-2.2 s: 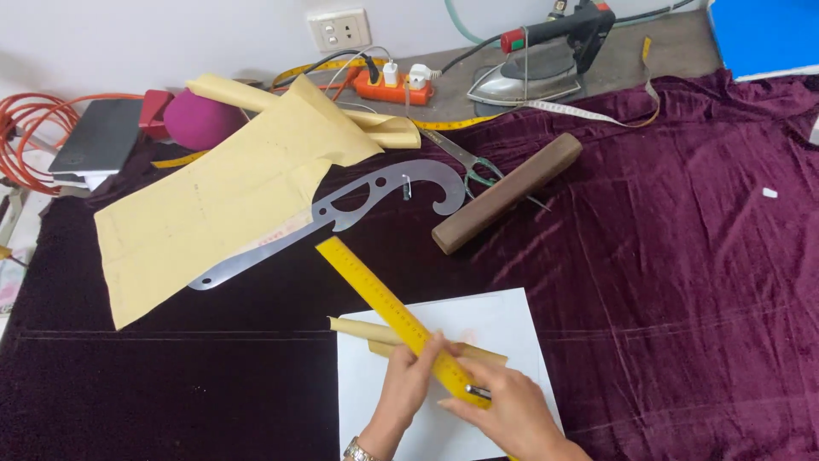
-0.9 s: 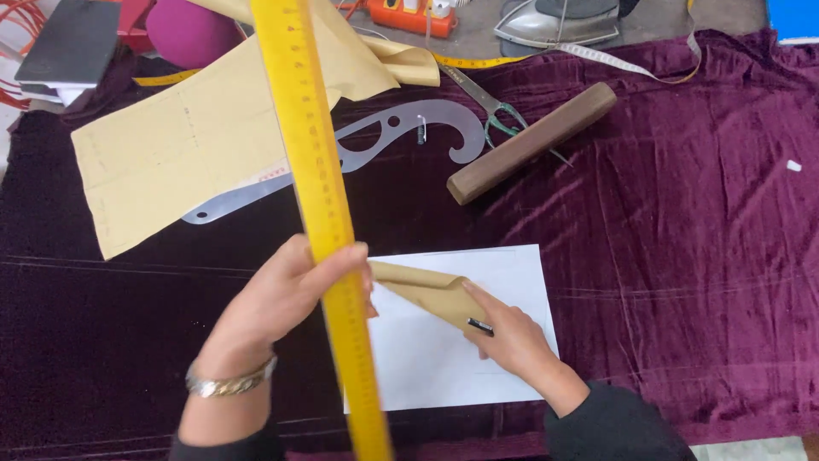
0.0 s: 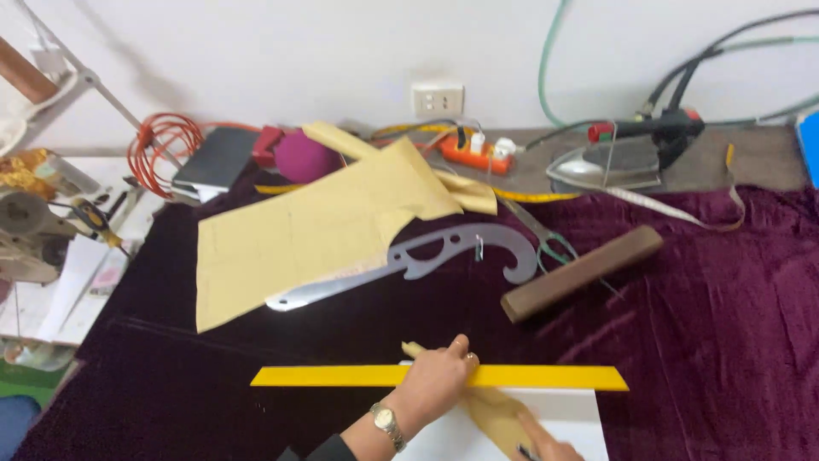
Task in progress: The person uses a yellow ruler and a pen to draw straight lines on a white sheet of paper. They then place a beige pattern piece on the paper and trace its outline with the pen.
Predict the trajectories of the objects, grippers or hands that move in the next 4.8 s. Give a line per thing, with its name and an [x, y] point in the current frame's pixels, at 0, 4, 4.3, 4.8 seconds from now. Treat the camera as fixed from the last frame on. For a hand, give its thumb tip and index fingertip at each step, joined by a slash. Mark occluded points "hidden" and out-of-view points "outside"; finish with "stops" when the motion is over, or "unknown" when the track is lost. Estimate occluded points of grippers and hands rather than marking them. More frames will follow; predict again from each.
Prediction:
yellow ruler: [439, 376] [338, 186] [393, 254] [450, 256]
black pen: hidden [556, 391] [494, 259] [529, 292]
large rolled beige pattern piece with V-notch: [343, 142] [362, 193] [438, 216] [481, 260]
left hand: [456, 374]/[461, 374] [348, 213]/[334, 211] [420, 261]/[418, 238] [455, 283]/[434, 240]

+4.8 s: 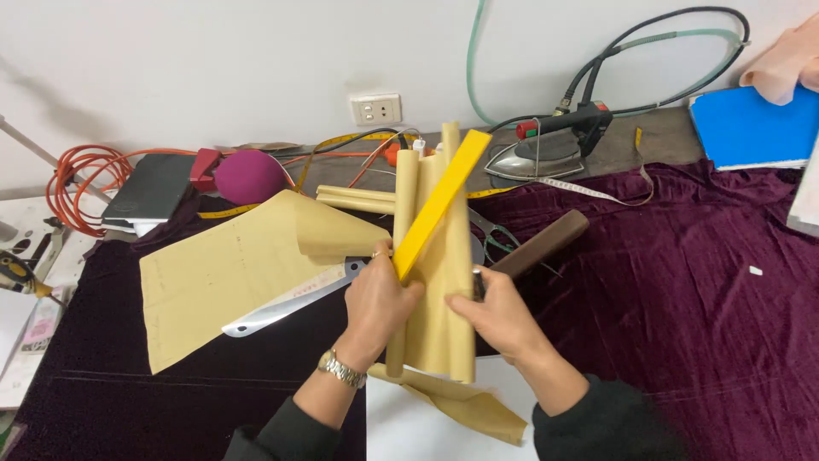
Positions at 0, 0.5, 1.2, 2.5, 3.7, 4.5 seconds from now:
yellow ruler: [404, 262] [354, 238] [292, 231] [178, 294] [509, 358] [427, 287]
black pen: [479, 287] [549, 307] [572, 309] [489, 220] [569, 370] [651, 430]
large rolled beige pattern piece with V-notch: [433, 262] [439, 278] [442, 275] [460, 172] [435, 209] [435, 209]
beige bodice pattern piece with handwriting: hidden hidden hidden [215, 246] [500, 388] [575, 386]
left hand: [412, 287]/[388, 249] [357, 267]/[340, 233] [303, 252]/[284, 227] [207, 266]/[204, 255] [510, 377]/[511, 360] [478, 297]/[456, 271]
right hand: [444, 304]/[442, 283] [503, 294]/[510, 284] [537, 290]/[534, 275] [465, 166]/[478, 175] [525, 337]/[525, 340] [622, 391]/[654, 408]

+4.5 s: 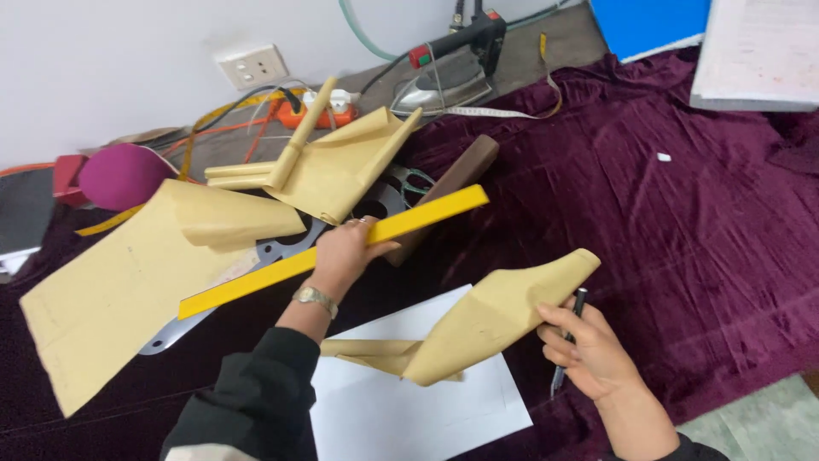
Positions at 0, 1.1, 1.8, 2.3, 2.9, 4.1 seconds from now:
black pen: [569, 338] [535, 331] [526, 359] [523, 355] [536, 351] [556, 327]
beige bodice pattern piece with handwriting: [496, 314] [445, 365] [428, 374] [444, 377] [465, 366] [437, 383]
left hand: [399, 247]/[373, 225] [448, 369]/[436, 357] [391, 347]/[376, 342] [401, 339]/[383, 329] [397, 352]/[386, 321] [405, 379]/[410, 361]
right hand: [539, 308]/[570, 316] [514, 315]/[503, 276] [486, 346]/[484, 345] [480, 358]/[488, 371] [501, 352]/[503, 361] [510, 333]/[515, 334]

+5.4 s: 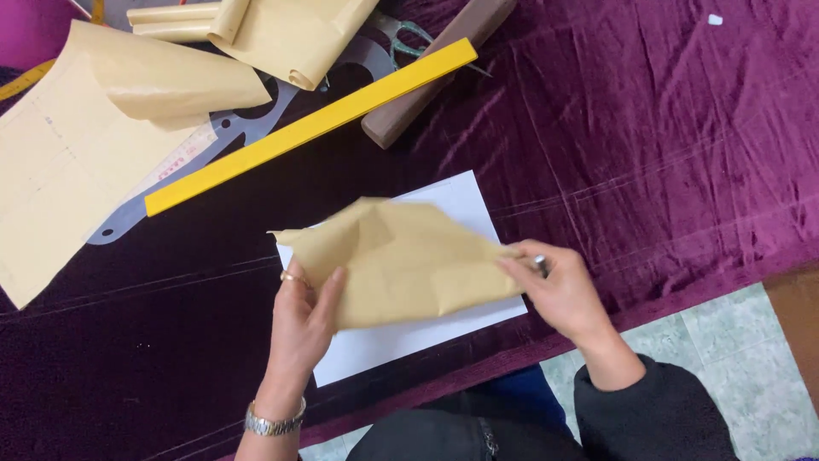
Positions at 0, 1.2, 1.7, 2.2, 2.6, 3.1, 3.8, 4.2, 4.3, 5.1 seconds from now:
black pen: [541, 266] [578, 264] [590, 259] [608, 258] [537, 274] [516, 264] [502, 279] [509, 270] [511, 270] [513, 265]
narrow curled beige pattern piece: [287, 237] [287, 237] [287, 237] [328, 217] [218, 148] stops
beige bodice pattern piece with handwriting: [403, 265] [443, 245] [434, 227] [496, 199] [420, 289] [416, 254] [423, 241] [415, 238] [413, 238] [413, 246]
left hand: [338, 272]/[326, 242] [375, 225]/[378, 183] [341, 213]/[358, 183] [300, 207]/[314, 222] [436, 259]/[433, 239] [395, 227]/[393, 211] [410, 211]/[394, 204] [356, 241]/[352, 229] [358, 261]/[358, 233] [384, 278]/[336, 243]
right hand: [503, 263]/[497, 256] [537, 257]/[531, 246] [549, 247]/[540, 239] [571, 230]/[564, 223] [501, 270]/[482, 262] [489, 265]/[487, 261] [502, 279]/[477, 264] [502, 273]/[480, 263] [502, 272]/[482, 266] [497, 275]/[487, 257]

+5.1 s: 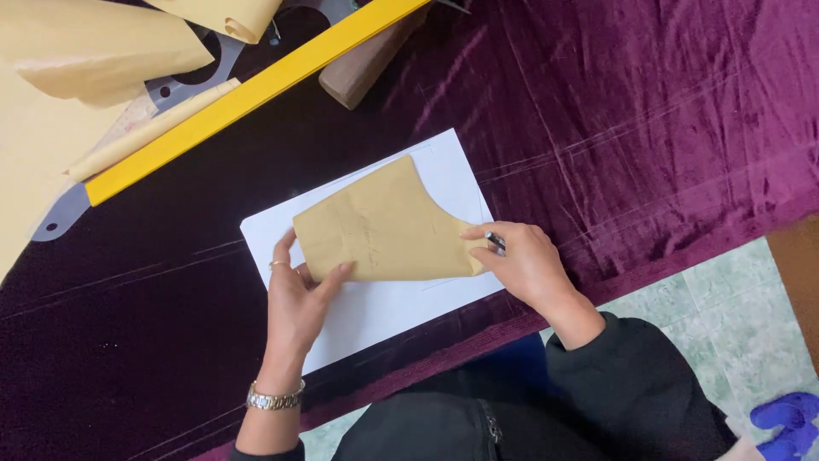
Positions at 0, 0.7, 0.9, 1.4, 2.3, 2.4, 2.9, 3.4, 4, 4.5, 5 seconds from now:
black pen: [495, 242] [497, 248] [499, 247] [503, 246] [514, 262] stops
left hand: [349, 269]/[294, 231] [353, 293]/[343, 265] [348, 292]/[340, 264] [359, 293]/[343, 265] [363, 290]/[353, 266] [364, 289]/[354, 265] [363, 286]/[351, 263] [364, 287]/[355, 267] stops
right hand: [478, 254]/[467, 235] [476, 267]/[462, 238] [477, 268]/[464, 238] [482, 263]/[465, 239] [491, 263]/[476, 233] stops

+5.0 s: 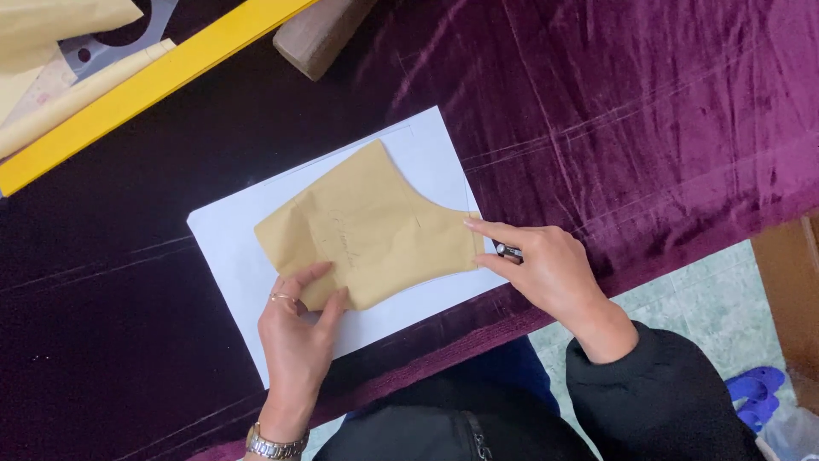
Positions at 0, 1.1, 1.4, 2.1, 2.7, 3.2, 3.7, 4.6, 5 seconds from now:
left hand: [342, 293]/[330, 271] [341, 294]/[329, 270] [338, 293]/[328, 269] [355, 293]/[412, 251] [379, 265]/[394, 207] [388, 285]/[397, 170] [387, 289]/[397, 172] [383, 285]/[409, 195] [387, 284]/[414, 204]

